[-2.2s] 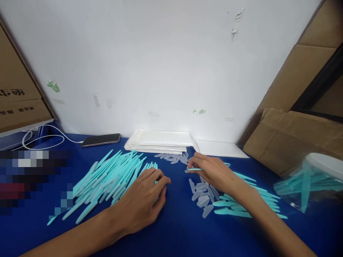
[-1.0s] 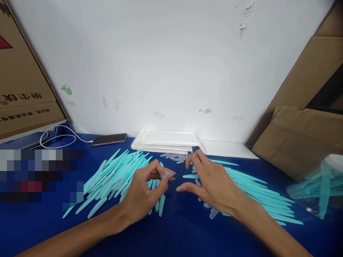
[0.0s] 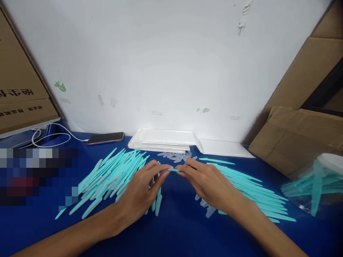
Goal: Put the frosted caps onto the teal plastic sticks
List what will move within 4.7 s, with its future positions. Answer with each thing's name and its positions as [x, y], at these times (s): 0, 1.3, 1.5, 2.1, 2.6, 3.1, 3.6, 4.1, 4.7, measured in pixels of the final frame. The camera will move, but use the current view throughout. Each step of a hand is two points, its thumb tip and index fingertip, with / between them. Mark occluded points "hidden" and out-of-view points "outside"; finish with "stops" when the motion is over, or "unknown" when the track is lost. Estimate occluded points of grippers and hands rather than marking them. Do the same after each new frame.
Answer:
teal plastic stick: [177, 170] [179, 168] [177, 171] [176, 172] [175, 178] [171, 181] [171, 176] [165, 178] [165, 186]
frosted cap: [169, 170] [168, 169] [169, 172] [167, 173] hidden hidden hidden hidden [164, 201]
teal plastic stick: [217, 161] [217, 161] [217, 161] [217, 161] [213, 160] [212, 159] [208, 147] [199, 163] [194, 166]
left hand: [168, 174]/[173, 167] [165, 171]/[172, 166] [166, 175]/[175, 169] [163, 176]/[174, 168] [168, 190]/[179, 187] [171, 197]/[172, 200] [173, 205]/[185, 197] [172, 197]/[177, 192] [169, 184]/[176, 168]
right hand: [183, 174]/[177, 172] [187, 169]/[182, 166] [185, 174]/[179, 168] [184, 171]/[181, 170] [193, 159]/[189, 153] [212, 159]/[212, 159] [210, 151]/[206, 150] [194, 169]/[194, 168] [189, 168]/[188, 167]

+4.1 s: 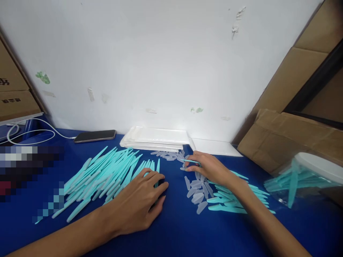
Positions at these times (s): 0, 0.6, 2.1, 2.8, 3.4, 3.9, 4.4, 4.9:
teal plastic stick: [158, 177] [157, 185] [157, 185] [157, 185] [157, 185] hidden hidden hidden
teal plastic stick: [192, 162] [186, 165] [176, 169] [172, 169] [167, 169] [157, 180] stops
frosted cap: [184, 169] [178, 168] [163, 170] [164, 171] [160, 187] [156, 200] stops
teal plastic stick: hidden hidden hidden hidden hidden [210, 165] [209, 158] [201, 157]
left hand: [165, 196]/[170, 191] [162, 183]/[169, 168] [161, 169]/[163, 167] [160, 170]/[164, 168] [160, 184]/[169, 182] [153, 183]/[153, 192] [153, 184]/[155, 188] [153, 184]/[159, 187]
right hand: [187, 168]/[187, 167] [182, 167]/[181, 166] [177, 172]/[173, 171] [178, 170]/[177, 170] [186, 158]/[181, 152] [207, 164]/[207, 162] [207, 161]/[209, 161] [193, 161]/[191, 157]

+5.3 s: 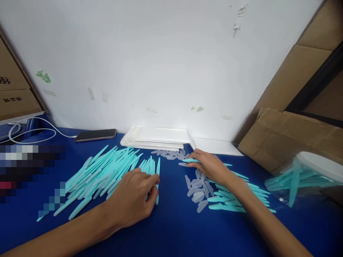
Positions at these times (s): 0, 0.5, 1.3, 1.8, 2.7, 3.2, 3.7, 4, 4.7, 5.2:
teal plastic stick: [197, 161] [191, 162] [182, 165] [176, 169] [165, 179] [169, 175] [148, 162] hidden hidden hidden
frosted cap: [183, 164] [184, 165] [164, 169] [166, 170] [157, 182] [162, 179] hidden hidden hidden hidden
teal plastic stick: hidden hidden hidden hidden [206, 159] [205, 159] [205, 159] [202, 158] [197, 148] [196, 158]
left hand: [154, 184]/[159, 187] [155, 179]/[162, 178] [161, 171]/[164, 173] [164, 172]/[164, 179] [163, 181]/[165, 184] [161, 180]/[169, 172] [149, 172]/[148, 177] [156, 175]/[146, 184] [155, 174]/[150, 181] [154, 174]/[150, 181]
right hand: [189, 163]/[188, 162] [185, 164]/[185, 163] [180, 167]/[172, 163] [177, 172]/[169, 166] [174, 178]/[162, 167] [175, 172]/[175, 168] [206, 156]/[206, 157] [199, 155]/[198, 156] [199, 152]/[195, 148] [190, 160]/[190, 158]

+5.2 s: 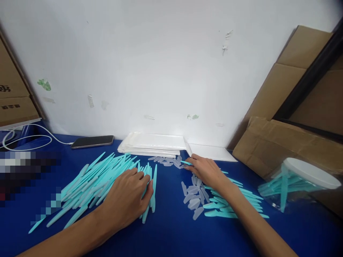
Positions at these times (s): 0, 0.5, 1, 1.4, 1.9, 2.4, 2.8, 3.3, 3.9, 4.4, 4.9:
teal plastic stick: [191, 164] [185, 167] [173, 184] [172, 173] [165, 180] [166, 179] [167, 178] [168, 179] [166, 184] [168, 178] [165, 181]
frosted cap: hidden [176, 167] [162, 176] [159, 172] [153, 180] [155, 175] [155, 177] [160, 178] [161, 183] [160, 179] [158, 184]
left hand: [151, 181]/[146, 189] [154, 181]/[158, 175] [157, 182]/[165, 174] [155, 180]/[163, 170] [152, 180]/[156, 179] [151, 175]/[158, 169] [148, 173]/[156, 168] [146, 175]/[158, 172] [155, 183]/[160, 180] [155, 183]/[159, 179] [154, 187]/[159, 181]
right hand: [186, 166]/[186, 164] [181, 168]/[180, 166] [173, 180]/[164, 176] [171, 178]/[168, 174] [168, 183]/[166, 180] [169, 182]/[166, 178] [170, 181]/[166, 176] [171, 181]/[168, 181] [163, 192]/[161, 180] [173, 178]/[175, 177] [171, 181]/[171, 181]

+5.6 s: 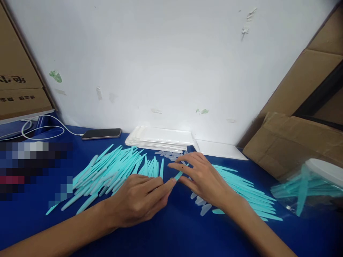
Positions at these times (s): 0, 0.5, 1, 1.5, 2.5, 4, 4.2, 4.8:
teal plastic stick: [176, 178] [166, 185] [174, 195] [169, 194] [158, 198] [154, 196] stops
frosted cap: [166, 190] [166, 200] [172, 213] [170, 213] [158, 223] [151, 222] stops
teal plastic stick: hidden hidden [214, 167] [206, 158] [198, 159] [197, 164] [197, 164] [180, 183]
frosted cap: hidden hidden hidden hidden hidden hidden [194, 167] [170, 175]
left hand: [165, 188]/[175, 181] [166, 192]/[171, 190] [175, 216]/[183, 201] [177, 226]/[179, 197] [168, 199]/[169, 191] [159, 185]/[163, 187] [160, 184]/[163, 188] [165, 178]/[173, 173]
right hand: [179, 176]/[172, 166] [206, 157]/[202, 156] [211, 165]/[213, 167] [206, 157]/[207, 160] [195, 160]/[187, 154] [199, 164]/[195, 163] [199, 164]/[195, 163] [191, 176]/[175, 176]

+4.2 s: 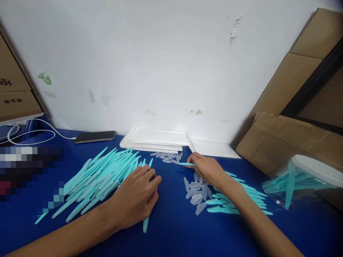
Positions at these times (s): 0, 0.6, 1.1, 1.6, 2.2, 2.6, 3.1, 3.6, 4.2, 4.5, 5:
teal plastic stick: [192, 164] [175, 184] [179, 168] [176, 169] [173, 171] [176, 170] [172, 171] [171, 172] [169, 173] [167, 176] [162, 183]
frosted cap: [189, 167] [165, 176] [163, 169] [163, 169] [162, 170] [163, 171] [163, 172] [162, 173] [160, 172] [158, 178] [160, 202]
left hand: [155, 186]/[159, 189] [160, 180]/[167, 174] [156, 173]/[162, 168] [155, 172]/[161, 167] [151, 172]/[161, 168] [150, 172]/[160, 169] [157, 176]/[165, 170] [158, 176]/[165, 169] [155, 174]/[163, 172] [159, 180]/[167, 175] [161, 195]/[173, 191]
right hand: [194, 164]/[190, 164] [185, 176]/[170, 177] [177, 170]/[182, 170] [176, 171]/[180, 171] [175, 172]/[179, 171] [176, 171]/[179, 171] [175, 175]/[174, 172] [174, 176]/[172, 170] [172, 177]/[171, 176] [172, 178]/[171, 177] [183, 168]/[180, 152]

